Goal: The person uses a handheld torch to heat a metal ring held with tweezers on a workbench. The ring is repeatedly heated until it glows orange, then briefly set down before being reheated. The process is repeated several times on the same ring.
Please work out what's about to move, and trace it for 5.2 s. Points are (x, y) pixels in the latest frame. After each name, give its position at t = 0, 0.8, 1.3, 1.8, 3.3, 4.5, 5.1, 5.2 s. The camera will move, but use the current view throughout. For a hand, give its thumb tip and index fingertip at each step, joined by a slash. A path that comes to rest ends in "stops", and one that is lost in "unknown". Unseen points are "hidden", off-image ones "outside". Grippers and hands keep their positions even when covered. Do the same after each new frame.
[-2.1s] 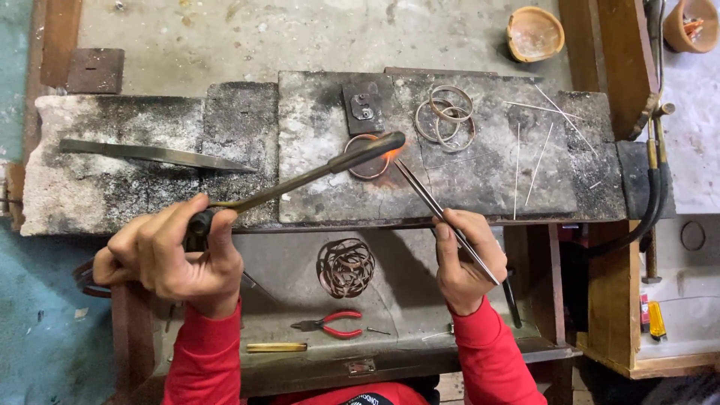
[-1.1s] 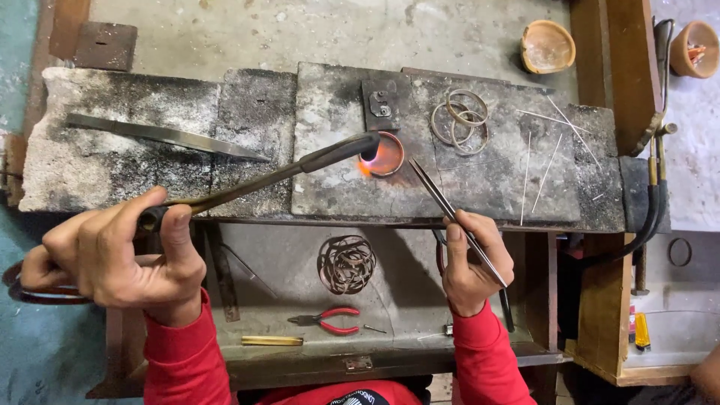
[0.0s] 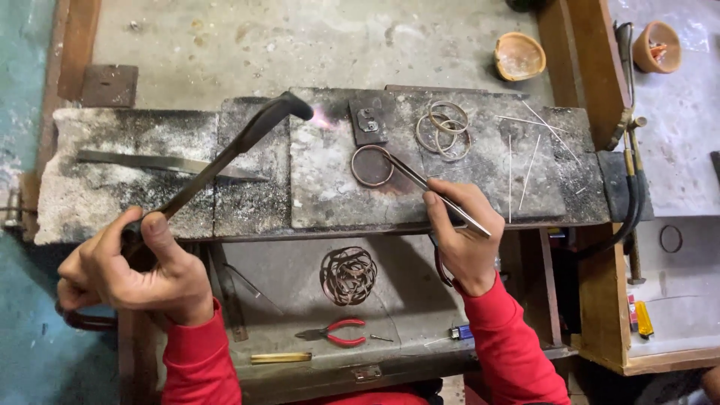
gas torch with bent nozzle: (202, 180) (231, 180) (225, 182) (231, 175) (279, 196) (288, 195) (279, 192) (272, 194)
long steel tweezers: (436, 194) (464, 226) (412, 296) (527, 175) (464, 231) (450, 231) stops
thin metal ring: (372, 165) (410, 157) (349, 275) hidden hidden hidden hidden hidden
left hand: (149, 221)/(137, 215) (180, 219)/(164, 211) (175, 218)/(159, 212) (178, 216)/(161, 210) (231, 219)/(211, 210) (245, 219)/(219, 211) (232, 219)/(206, 214) (224, 222)/(200, 216)
right hand: (430, 194)/(431, 184) (459, 232)/(466, 233) (401, 291)/(397, 288) (525, 172)/(526, 160) (468, 236)/(462, 229) (452, 235)/(447, 228) stops

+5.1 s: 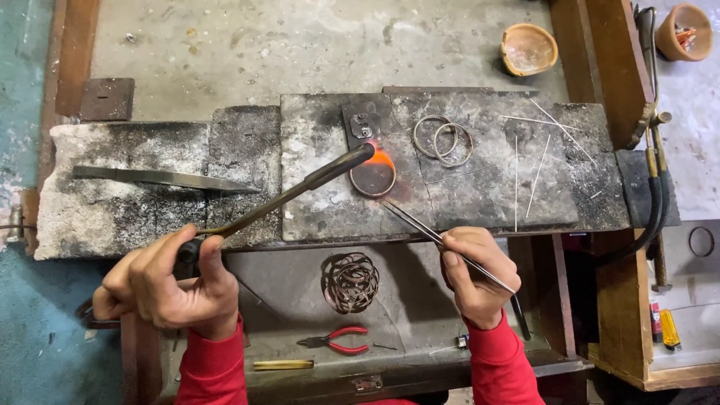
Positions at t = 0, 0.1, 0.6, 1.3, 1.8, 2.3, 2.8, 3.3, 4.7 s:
gas torch with bent nozzle: (264, 209) (257, 212) (245, 224) (238, 222) (243, 212) (231, 219) (236, 227) (232, 227) (277, 209)
left hand: (214, 241)/(191, 233) (205, 244)/(184, 236) (179, 249)/(167, 244) (171, 245)/(161, 244) (185, 245)/(166, 235) (170, 251)/(155, 243) (166, 254)/(156, 249) (164, 252)/(154, 247) (219, 239)/(205, 227)
right hand: (451, 252)/(447, 243) (451, 253)/(448, 242) (440, 252)/(441, 245) stops

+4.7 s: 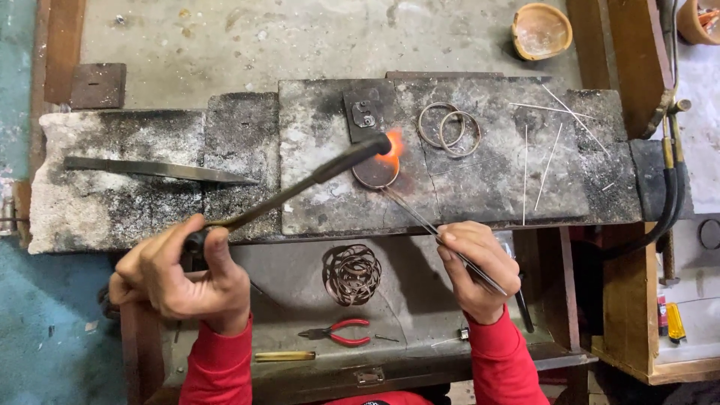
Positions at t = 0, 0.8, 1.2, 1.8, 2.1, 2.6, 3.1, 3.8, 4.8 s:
gas torch with bent nozzle: (274, 202) (231, 197) (276, 208) (245, 226) (236, 224) (224, 219) (225, 221) (261, 198) (230, 223)
left hand: (214, 235)/(200, 222) (176, 235)/(160, 225) (220, 236)/(207, 225) (175, 251)/(163, 238) (161, 249)/(154, 239) (155, 247)/(145, 238) (153, 249)/(141, 240) (204, 234)/(186, 222) (157, 248)/(147, 239)

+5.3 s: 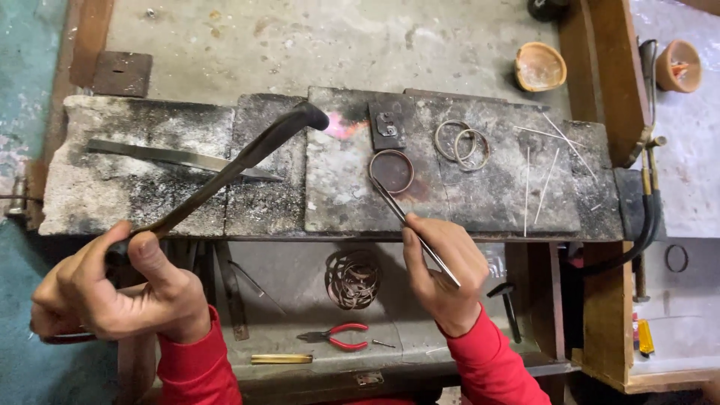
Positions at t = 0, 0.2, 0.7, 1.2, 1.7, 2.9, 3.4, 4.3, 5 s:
gas torch with bent nozzle: (198, 198) (196, 200) (271, 197) (305, 201) (273, 210) (271, 214) (289, 187) (293, 197) (307, 213)
long steel tweezers: (416, 233) (415, 227) (460, 235) (466, 252) (459, 249) stops
left hand: (138, 238)/(125, 231) (140, 239)/(124, 231) (217, 227)/(197, 218) (252, 227)/(233, 215) (215, 228)/(195, 223) (209, 231)/(189, 224) (242, 214)/(218, 206) (246, 220)/(224, 213) (249, 229)/(229, 219)
right hand: (410, 231)/(409, 224) (409, 226)/(407, 219) (464, 243)/(467, 230) (469, 258)/(469, 249) (455, 257)/(460, 248) (451, 251)/(453, 246) stops

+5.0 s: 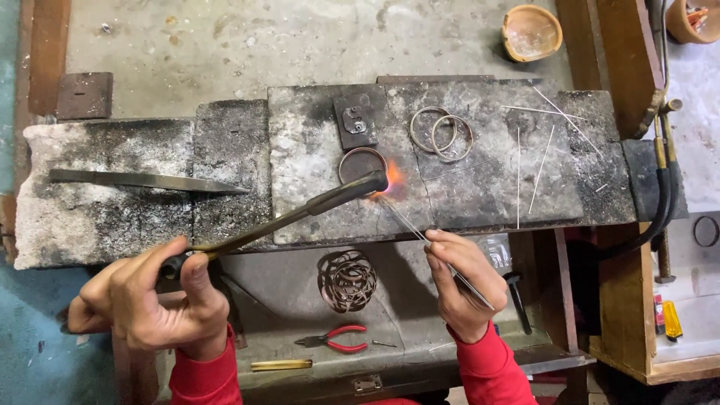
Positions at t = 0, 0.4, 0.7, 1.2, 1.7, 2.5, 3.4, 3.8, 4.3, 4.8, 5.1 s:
gas torch with bent nozzle: (263, 230) (245, 233) (238, 211) (181, 213) (166, 218) (183, 212) (199, 211) (194, 219) (248, 223) (254, 224) (270, 229)
long steel tweezers: (436, 252) (437, 252) (436, 251) (439, 202) (435, 204) (410, 312) (525, 197) (416, 250) (451, 258) (445, 225) (451, 229)
thin metal ring: (363, 171) (363, 171) (363, 171) (363, 171) (361, 174) (342, 278) hidden hidden hidden hidden hidden
thin metal ring: (452, 137) (452, 137) (452, 137) (452, 137) (452, 137) (452, 137) (455, 140) (374, 167) (371, 191) (374, 186) (369, 176)
left hand: (191, 257)/(179, 244) (169, 258)/(159, 249) (175, 251)/(163, 241) (117, 254)/(109, 247) (100, 265)/(98, 254) (124, 260)/(118, 251) (145, 253)/(134, 245) (133, 260)/(129, 246) (192, 252)/(180, 242) (201, 258)/(184, 245) (232, 261)/(201, 243)
right hand: (433, 254)/(433, 250) (431, 254)/(433, 250) (432, 256)/(434, 248) (438, 206)/(439, 195) (430, 206)/(431, 197) (403, 313)/(399, 307) (526, 198)/(525, 186) (421, 265)/(412, 259) (460, 268)/(454, 255) (446, 234)/(444, 223) (445, 230)/(448, 219)

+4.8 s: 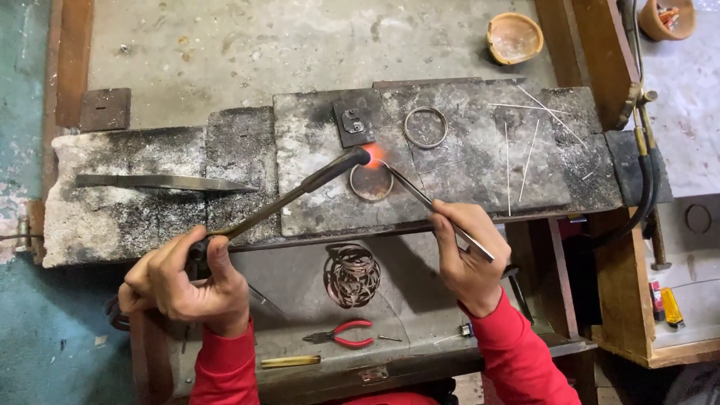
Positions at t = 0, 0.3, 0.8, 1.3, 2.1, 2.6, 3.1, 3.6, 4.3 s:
gas torch with bent nozzle: (263, 213) (278, 215) (248, 218) (281, 211) (260, 219) (229, 229) (231, 231) (231, 233) (277, 216)
long steel tweezers: (436, 209) (442, 212) (450, 231) (441, 224) (442, 224) (448, 227) (446, 228) (443, 229) (439, 228)
left hand: (218, 242)/(201, 233) (245, 242)/(216, 230) (196, 250)/(182, 243) (240, 241)/(217, 234) (217, 255)/(189, 245) (168, 269)/(158, 262) (179, 266)/(162, 258) (174, 266)/(164, 260) (243, 244)/(215, 234)
right hand: (438, 217)/(436, 207) (437, 214)/(440, 203) (456, 237)/(452, 228) (443, 227)/(442, 221) (447, 228)/(445, 221) (447, 232)/(445, 223) (446, 234)/(444, 225) (445, 234)/(442, 226) (440, 229)/(442, 224)

